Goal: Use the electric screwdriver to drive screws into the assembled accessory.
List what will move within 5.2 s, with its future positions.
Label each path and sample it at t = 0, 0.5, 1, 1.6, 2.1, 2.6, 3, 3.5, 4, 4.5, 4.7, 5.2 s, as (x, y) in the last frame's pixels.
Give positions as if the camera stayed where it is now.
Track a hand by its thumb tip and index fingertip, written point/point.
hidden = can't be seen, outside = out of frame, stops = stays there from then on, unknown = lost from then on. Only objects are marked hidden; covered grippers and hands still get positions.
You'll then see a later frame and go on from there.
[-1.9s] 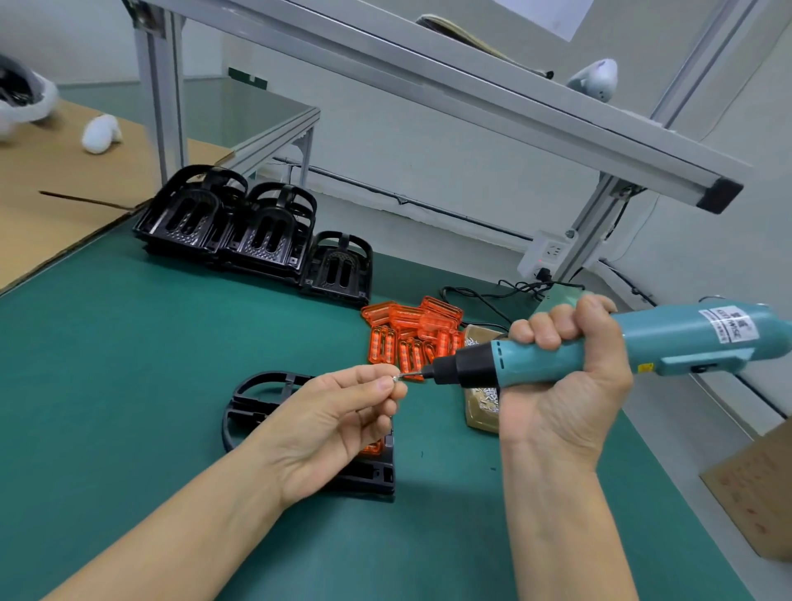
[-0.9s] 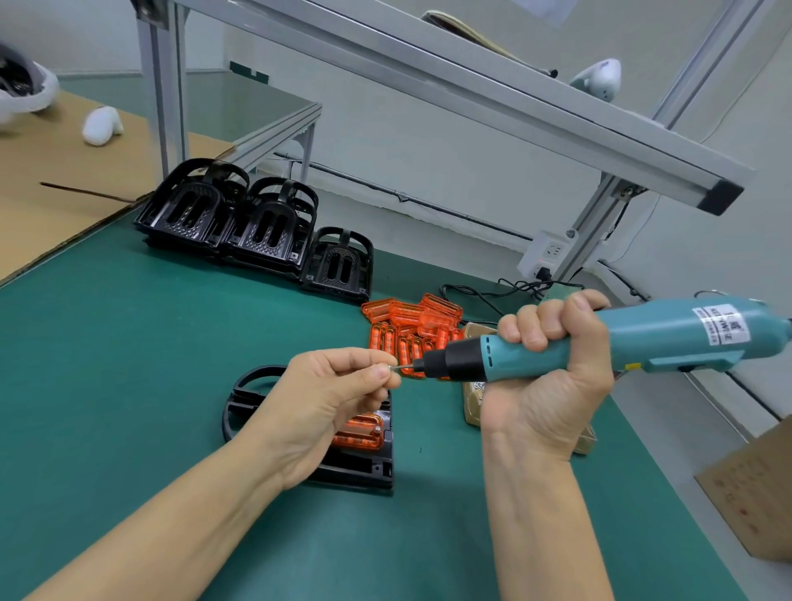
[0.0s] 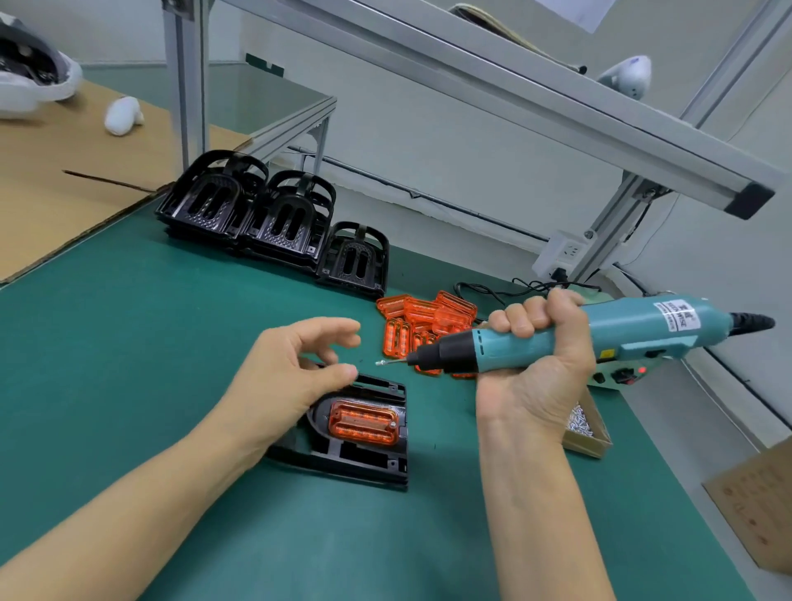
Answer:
teal electric screwdriver: (575, 335) (489, 324) (464, 311) (441, 292) (434, 291) (461, 311) (538, 324) (590, 335) (617, 349) (622, 345) (638, 336) (500, 419)
left hand: (353, 374)/(363, 329) (348, 455)/(356, 368) (352, 451)/(357, 367) (352, 450)/(357, 366) (352, 450)/(357, 367) (353, 451)/(358, 365) (380, 391)/(382, 362) (400, 373)/(400, 385) (413, 368)/(409, 387) (424, 378)/(427, 394) (405, 369)/(380, 417) (367, 483)/(387, 395)
right hand: (537, 289)/(561, 301) (436, 304)/(457, 303) (407, 302)/(426, 296) (376, 293)/(391, 281) (361, 301)/(382, 308) (397, 306)/(419, 290) (500, 292)/(520, 293) (547, 293)/(573, 302) (595, 302)/(616, 323) (594, 301)/(616, 318) (592, 295)/(616, 310) (458, 410)/(500, 420)

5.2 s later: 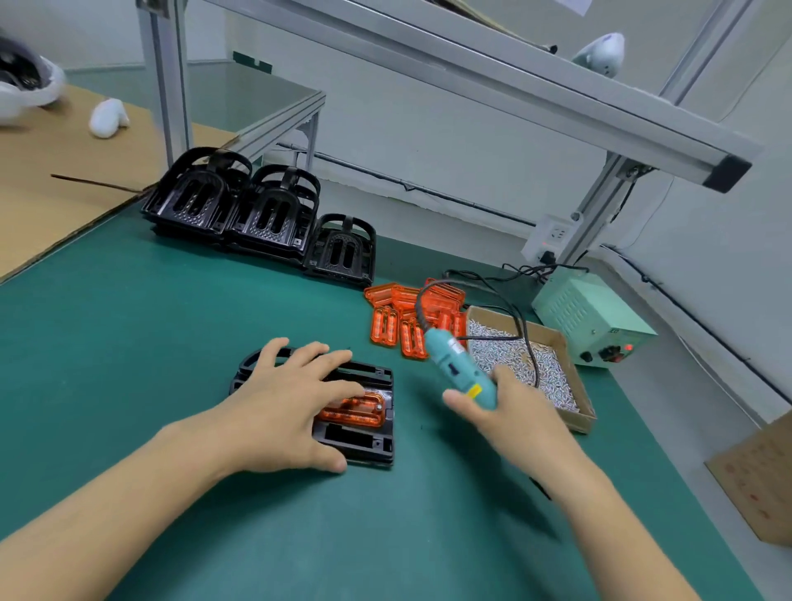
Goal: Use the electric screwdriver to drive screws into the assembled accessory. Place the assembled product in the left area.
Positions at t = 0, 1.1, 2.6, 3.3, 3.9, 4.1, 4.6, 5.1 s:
teal electric screwdriver: (483, 397) (465, 422) (409, 370) stops
black base with fitted orange reflector: (318, 405) (315, 397) (67, 264) outside outside outside outside outside
left hand: (353, 462)/(373, 379) (301, 432)/(333, 379) (10, 266)/outside outside outside outside outside (183, 244)/(177, 205)
right hand: (442, 390)/(484, 399) (388, 368)/(411, 346) (115, 269)/(109, 229) outside outside outside (35, 259)/(29, 209) (231, 243)/(231, 200)

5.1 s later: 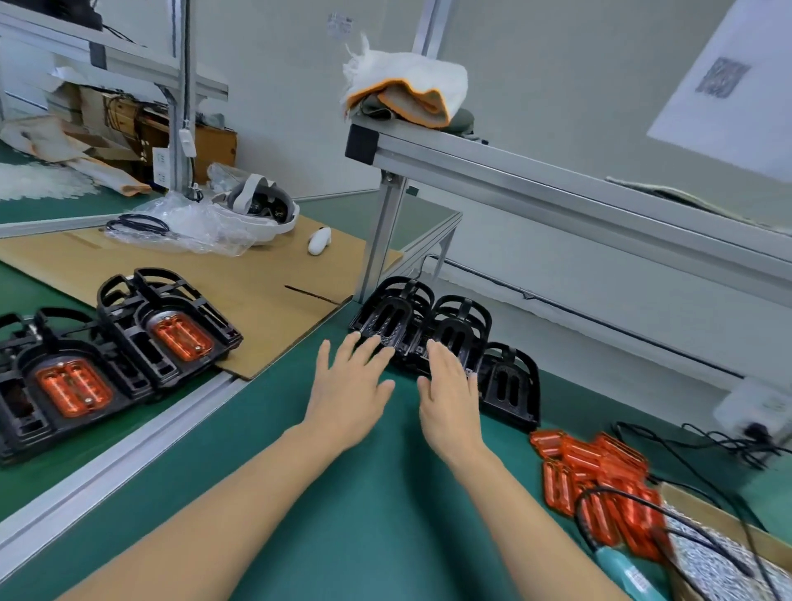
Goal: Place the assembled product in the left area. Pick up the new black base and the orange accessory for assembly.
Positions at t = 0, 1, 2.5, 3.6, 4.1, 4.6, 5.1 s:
black plastic base: (455, 332) (455, 332) (440, 466) (438, 472) (438, 472) (443, 470) (461, 492)
left hand: (390, 370)/(390, 334) (430, 338)/(416, 309) (400, 321)/(381, 305) (392, 338)/(382, 310) (392, 338)/(357, 305) (429, 442)/(409, 391) (433, 463)/(396, 392)
right hand: (426, 373)/(431, 334) (475, 357)/(491, 358) (492, 440)/(498, 430) (491, 390)/(512, 386) (500, 391)/(528, 363) (489, 472)/(489, 451) (532, 485)/(520, 494)

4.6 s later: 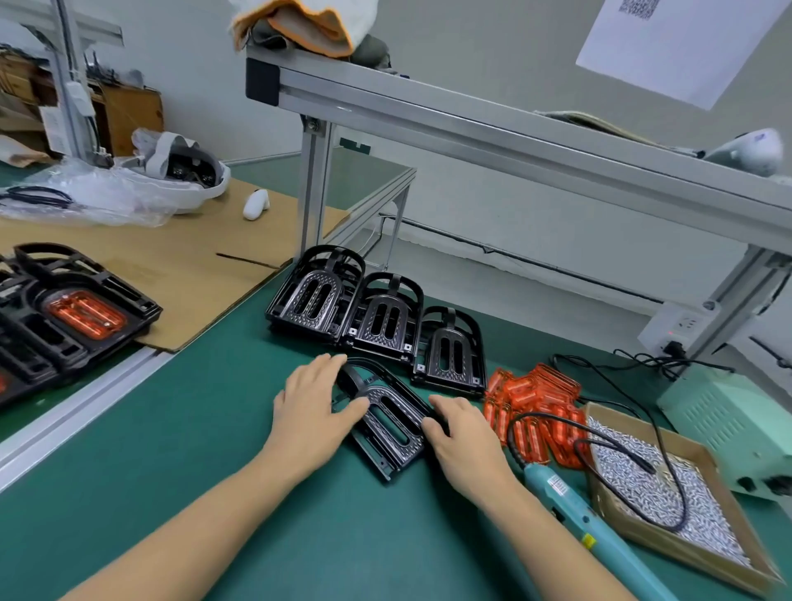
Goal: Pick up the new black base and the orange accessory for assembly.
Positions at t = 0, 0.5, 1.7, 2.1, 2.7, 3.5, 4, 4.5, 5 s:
black plastic base: (385, 416) (400, 434) (433, 486) (436, 489) (457, 522) (457, 522) (443, 513) (428, 502) (426, 506)
orange reflector: hidden hidden hidden (551, 388) (515, 414) (499, 450) (464, 503) (451, 504) (439, 506)
left hand: (364, 391)/(343, 345) (368, 410)/(329, 347) (386, 419)/(380, 386) (384, 425)/(383, 392) (473, 424)/(486, 400) (465, 427)/(478, 418) (438, 447)/(456, 441) (413, 452)/(431, 462) (436, 480)/(442, 478)
right hand: (426, 412)/(429, 393) (462, 418)/(453, 427) (569, 406)/(550, 385) (556, 395)/(544, 379) (529, 411)/(529, 407) (501, 469)/(520, 499) (468, 497)/(479, 490) (451, 503)/(457, 475) (446, 508)/(437, 476)

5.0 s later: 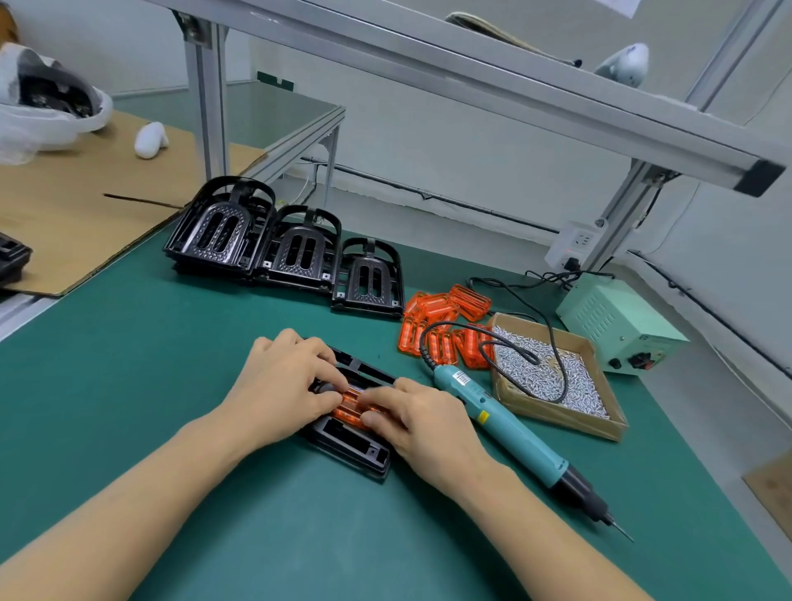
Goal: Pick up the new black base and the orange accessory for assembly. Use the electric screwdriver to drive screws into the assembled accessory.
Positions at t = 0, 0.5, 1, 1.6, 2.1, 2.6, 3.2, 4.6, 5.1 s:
teal electric screwdriver: (520, 440) (527, 438) (562, 401) (736, 313) (717, 316) (711, 320) (736, 305) (655, 284) (645, 287)
black plastic base: (340, 406) (340, 403) (340, 401) (330, 394) stops
orange reflector: (355, 408) (365, 405) (369, 406) (378, 392) stops
small silver screw: hidden hidden hidden hidden hidden hidden (480, 349) (434, 344) (432, 346)
left hand: (351, 385)/(358, 384) (350, 381)/(349, 388) (357, 376)/(362, 367) (515, 358)/(521, 362) (519, 381)/(520, 383) (527, 384)/(524, 394) (478, 357)/(475, 344) (432, 352)/(438, 344) (431, 355)/(435, 345)
right hand: (358, 405)/(352, 382) (500, 455)/(495, 381) (518, 415)/(512, 383) (655, 279)/(683, 276) (642, 286)/(666, 289) (632, 295)/(655, 295) (665, 265)/(686, 274) (593, 247)/(615, 250) (577, 252)/(602, 252)

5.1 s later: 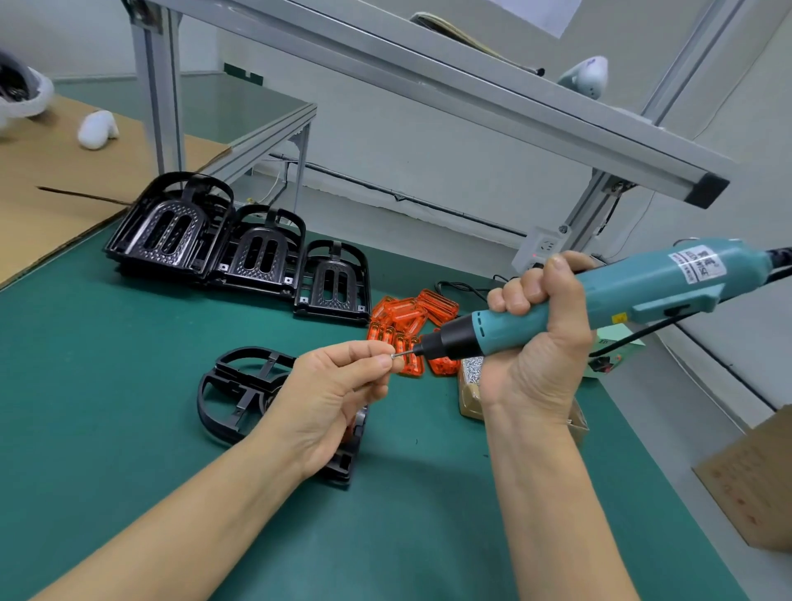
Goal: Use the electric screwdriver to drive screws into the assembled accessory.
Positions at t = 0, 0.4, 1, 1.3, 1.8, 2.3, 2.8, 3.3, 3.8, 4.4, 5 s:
teal electric screwdriver: (600, 301) (574, 312) (542, 316) (490, 316) (462, 308) (430, 291) (424, 289) (417, 296) (447, 302) (556, 227) (711, 325)
black plastic base: (283, 410) (283, 410) (283, 410) (287, 414) (287, 415) (286, 416) (286, 414) (286, 415) (295, 416) (302, 415) (294, 406)
orange reflector: (332, 408) (332, 408) (332, 408) (319, 422) (320, 423) (323, 423) (323, 422) (324, 424) (335, 422) (345, 420) (321, 401)
small silver screw: (394, 356) (386, 352) (367, 385) (360, 410) hidden hidden hidden hidden hidden hidden hidden
left hand: (392, 365)/(397, 355) (387, 361)/(392, 351) (345, 388)/(348, 349) (340, 484)/(350, 431) (337, 477)/(354, 426) (336, 476)/(354, 425) (337, 476)/(354, 427) (336, 478)/(352, 431) (347, 475)/(361, 427) (362, 469)/(366, 422) (480, 368)/(480, 363)
right hand: (537, 262)/(561, 263) (528, 267)/(550, 270) (491, 286)/(512, 281) (433, 302)/(450, 289) (401, 301)/(416, 286) (363, 302)/(374, 282) (361, 304)/(377, 282) (348, 315)/(368, 309) (379, 311)/(392, 294) (473, 233)/(496, 219) (644, 288)/(667, 299)

